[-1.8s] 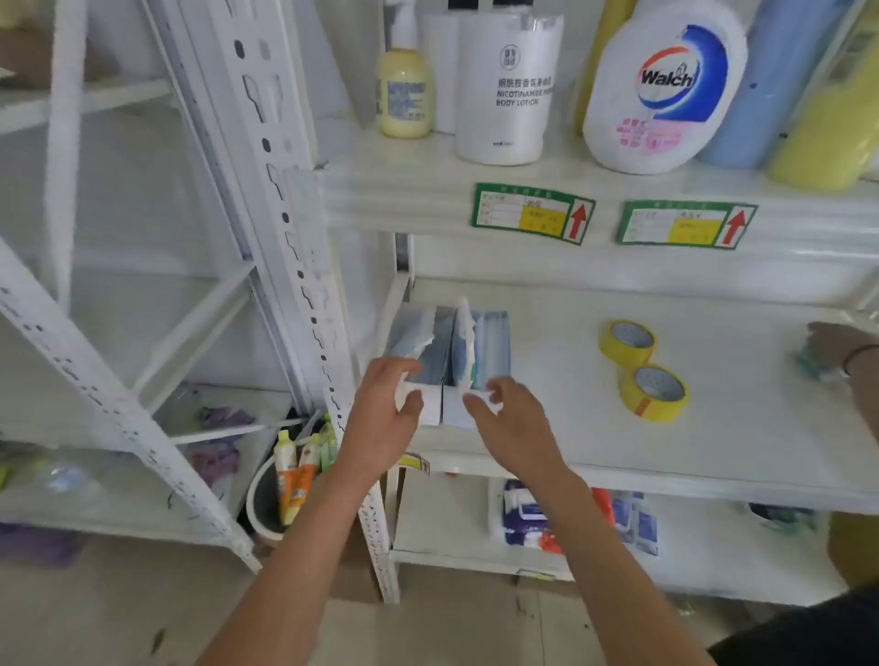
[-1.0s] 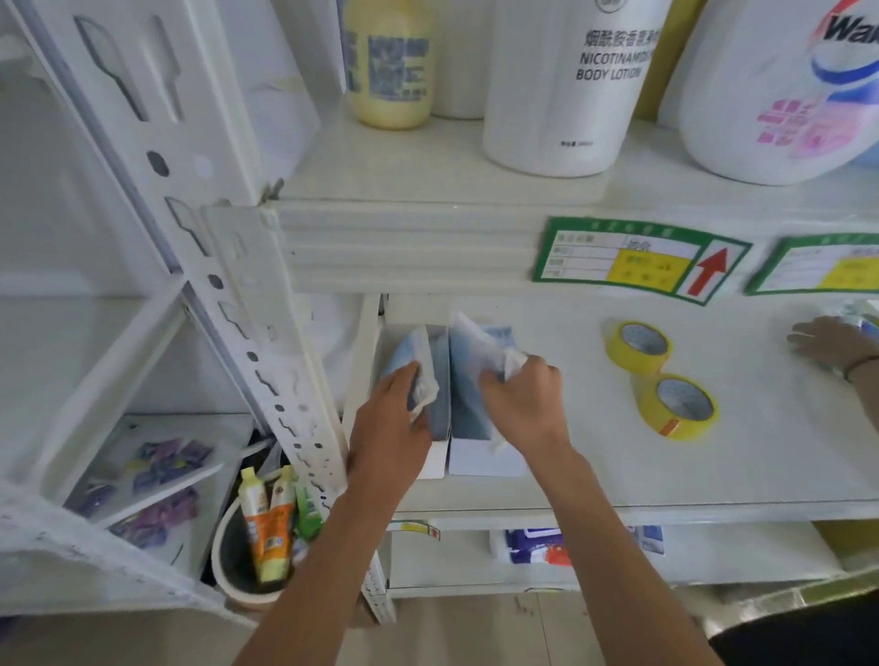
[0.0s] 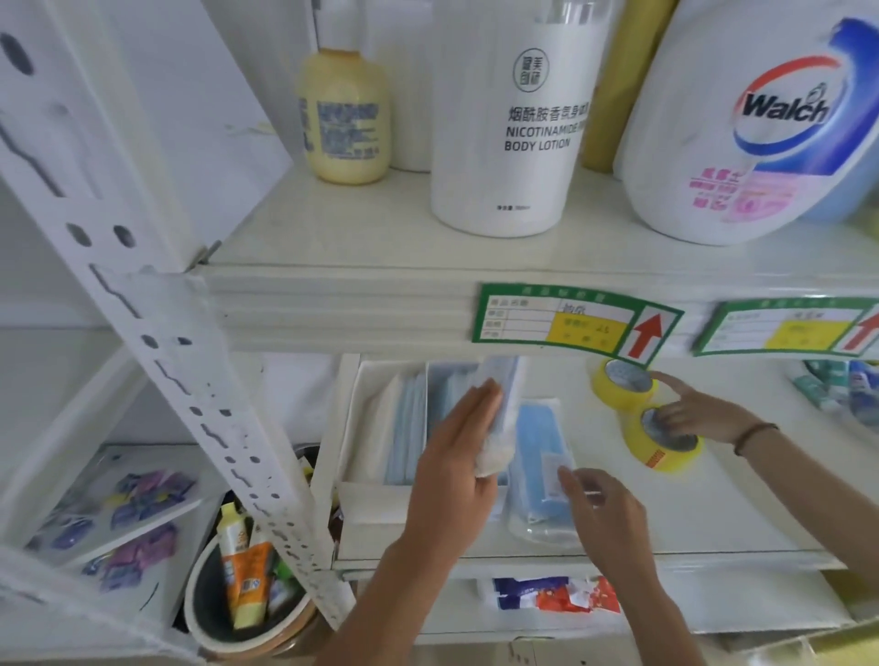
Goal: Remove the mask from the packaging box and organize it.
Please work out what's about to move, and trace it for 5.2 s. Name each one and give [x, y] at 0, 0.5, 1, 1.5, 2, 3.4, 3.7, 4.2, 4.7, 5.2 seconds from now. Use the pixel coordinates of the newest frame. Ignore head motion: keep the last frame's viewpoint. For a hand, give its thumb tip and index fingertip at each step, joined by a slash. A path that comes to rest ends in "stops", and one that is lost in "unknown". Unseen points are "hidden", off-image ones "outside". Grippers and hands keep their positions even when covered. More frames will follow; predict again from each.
plastic pack of blue masks: [541, 467] [554, 524] hidden hidden hidden hidden hidden hidden hidden hidden
plastic pack of blue masks: [497, 412] [560, 433] [551, 463] [561, 464] stops
bunch of white masks: [374, 428] [374, 428] [374, 428] [361, 397] [376, 394] [381, 394] [412, 396] [443, 412] [456, 391] [453, 389]
left hand: [482, 451]/[490, 387] [516, 493]/[508, 421] [399, 457]/[403, 441] [379, 445]/[379, 450] [373, 446]/[378, 426] [372, 425]/[368, 389] [387, 398]/[393, 350] [409, 419]/[418, 390] [462, 409]/[460, 388] [457, 430]/[443, 371]
right hand: [565, 465]/[567, 480] [580, 427]/[570, 422] [579, 458]/[592, 451] [435, 445]/[430, 446] [441, 440]/[438, 429] [462, 456]/[433, 415] [446, 444]/[451, 440] [476, 443]/[469, 444] [479, 455]/[457, 433] [463, 457]/[450, 411]

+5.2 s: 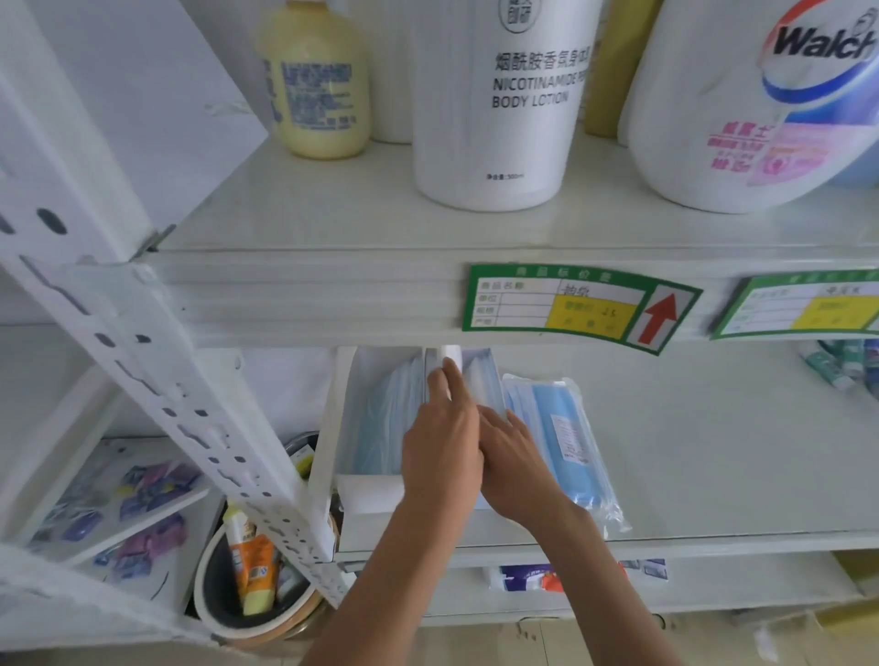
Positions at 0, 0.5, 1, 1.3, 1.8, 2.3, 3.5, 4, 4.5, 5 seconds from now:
small bunch of blue masks: hidden hidden [429, 395] [429, 392] [433, 391] [427, 394] [364, 385] [386, 386] [367, 386] [367, 386]
left hand: [456, 419]/[441, 359] [488, 430]/[468, 380] [440, 446]/[436, 424] [429, 440]/[429, 421] [432, 446]/[438, 433] [424, 445]/[420, 428] [344, 416]/[343, 374] [387, 442]/[405, 400] [392, 433]/[378, 404] [367, 450]/[373, 416]
right hand: [464, 446]/[448, 400] [502, 433]/[477, 406] [467, 441]/[471, 425] [441, 431]/[454, 402] [470, 442]/[449, 436] [434, 429]/[455, 451] [398, 450]/[387, 443] [401, 451]/[393, 445] [411, 450]/[413, 431] [420, 454]/[406, 426]

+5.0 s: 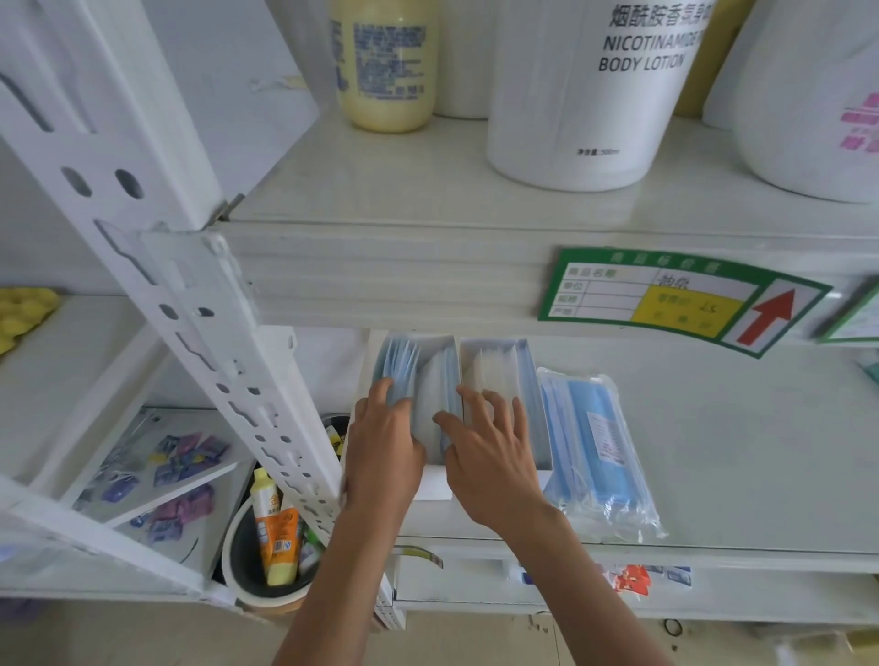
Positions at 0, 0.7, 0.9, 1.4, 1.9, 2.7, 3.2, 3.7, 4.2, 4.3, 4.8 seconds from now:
thin bunch of white masks: [431, 395] [431, 395] [431, 395] [431, 395] [424, 384] [453, 397] [514, 400] [513, 384] [478, 381] [478, 381] [464, 382]
left hand: [400, 435]/[406, 402] [403, 430]/[396, 395] [400, 427]/[397, 397] [409, 433]/[398, 397] [424, 427]/[399, 396] [398, 431]/[404, 386] [415, 434]/[430, 401] [485, 412]/[489, 383] [456, 418]/[447, 372] [454, 419]/[449, 382] [431, 407]/[437, 396]
right hand: [454, 443]/[440, 414] [423, 438]/[446, 422] [429, 429]/[434, 449] [417, 417]/[434, 422] [428, 413]/[435, 436] [471, 390]/[475, 402] [554, 370]/[550, 387] [525, 381]/[511, 403] [498, 426]/[525, 431] [490, 425]/[524, 433] [516, 436]/[521, 409]

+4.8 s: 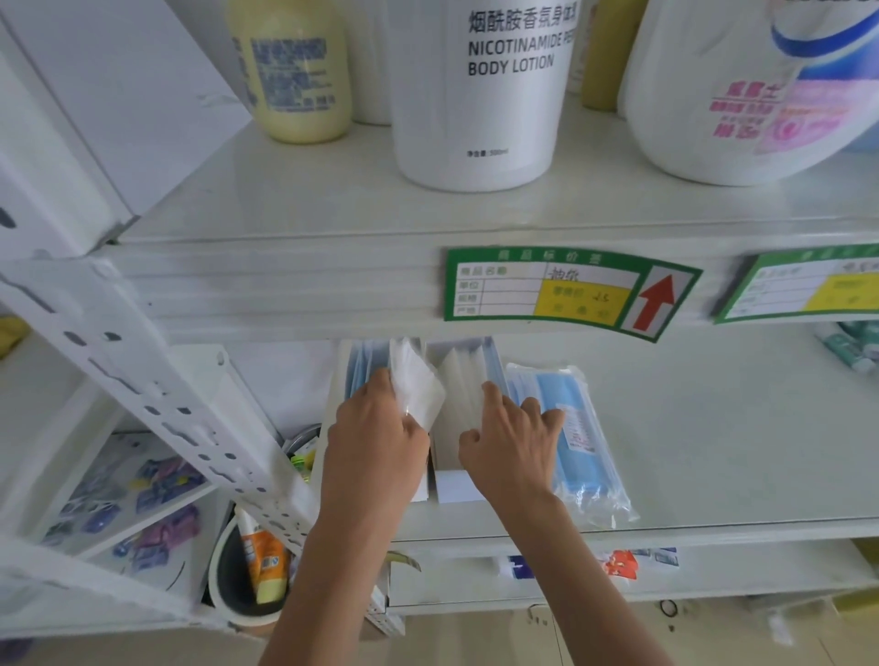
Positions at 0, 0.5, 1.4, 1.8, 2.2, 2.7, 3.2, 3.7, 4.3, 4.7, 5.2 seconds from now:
thin bunch of white masks: [416, 384] [456, 374] [448, 375] [448, 371] [440, 370] stops
left hand: [390, 411]/[395, 400] [466, 413]/[450, 362] [477, 422]/[463, 347] [458, 416]/[460, 371] [467, 428]/[474, 412] [471, 432]/[471, 430] [463, 444]/[478, 401] [462, 431]/[464, 410] [471, 430]/[471, 430] [465, 408]/[469, 416] [506, 406]/[473, 430]
right hand: [482, 433]/[487, 406] [484, 437]/[485, 409] [474, 436]/[462, 399] [460, 426]/[452, 389] [510, 434]/[487, 415] [482, 434]/[501, 405] [491, 436]/[499, 423] [491, 437]/[503, 412] [494, 450]/[481, 435] [481, 444]/[472, 423] [505, 439]/[505, 396]

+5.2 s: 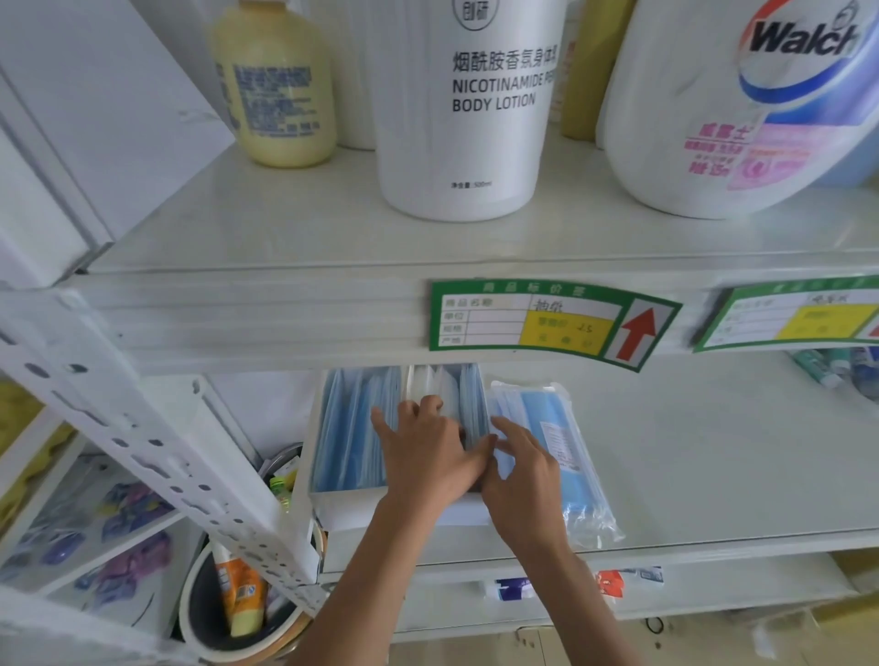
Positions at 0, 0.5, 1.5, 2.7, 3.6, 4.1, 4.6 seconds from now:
bunch of blue masks: [470, 409] [468, 407] [345, 405] [335, 405] [355, 397] [347, 400] [347, 400]
left hand: [491, 426]/[458, 451] [473, 437]/[459, 447] [343, 432]/[326, 414] [335, 448]/[304, 389] [371, 420]/[342, 365] [382, 451]/[379, 412] [376, 449]/[380, 426]
right hand: [491, 460]/[490, 416] [488, 456]/[487, 432] [366, 488]/[361, 459] [347, 451]/[365, 397] [381, 447]/[372, 426] [394, 458]/[395, 423] [391, 449]/[378, 438]

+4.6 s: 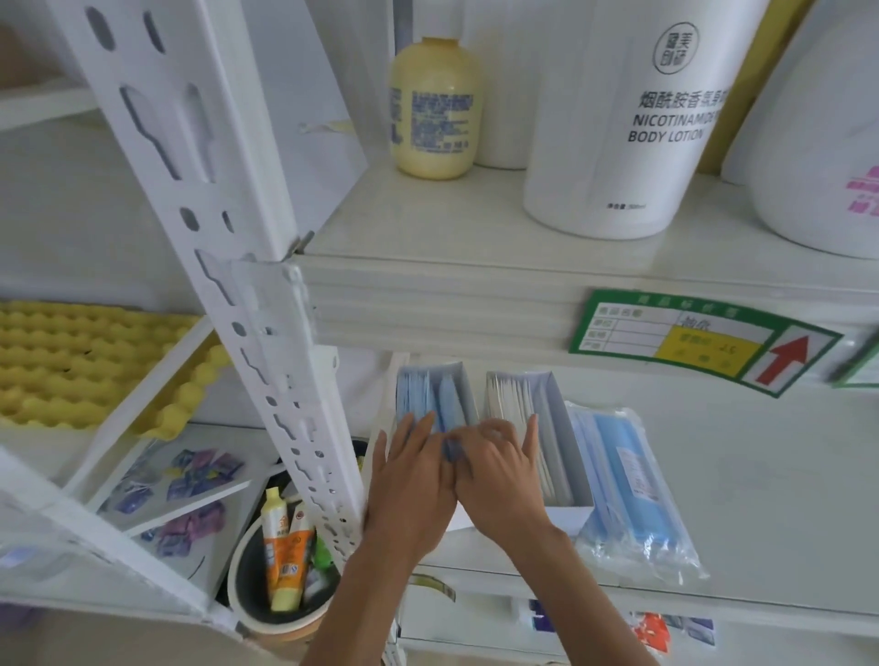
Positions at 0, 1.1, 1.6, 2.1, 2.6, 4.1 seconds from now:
left hand: [446, 449]/[448, 427] [434, 459]/[424, 421] [433, 462]/[437, 429] [458, 456]/[448, 423] [484, 461]/[479, 436] [442, 458]/[421, 433]
right hand: [461, 450]/[448, 438] [436, 428]/[453, 426] [451, 460]/[456, 437] [522, 463]/[528, 437] [521, 451]/[529, 412] [539, 478]/[554, 428]

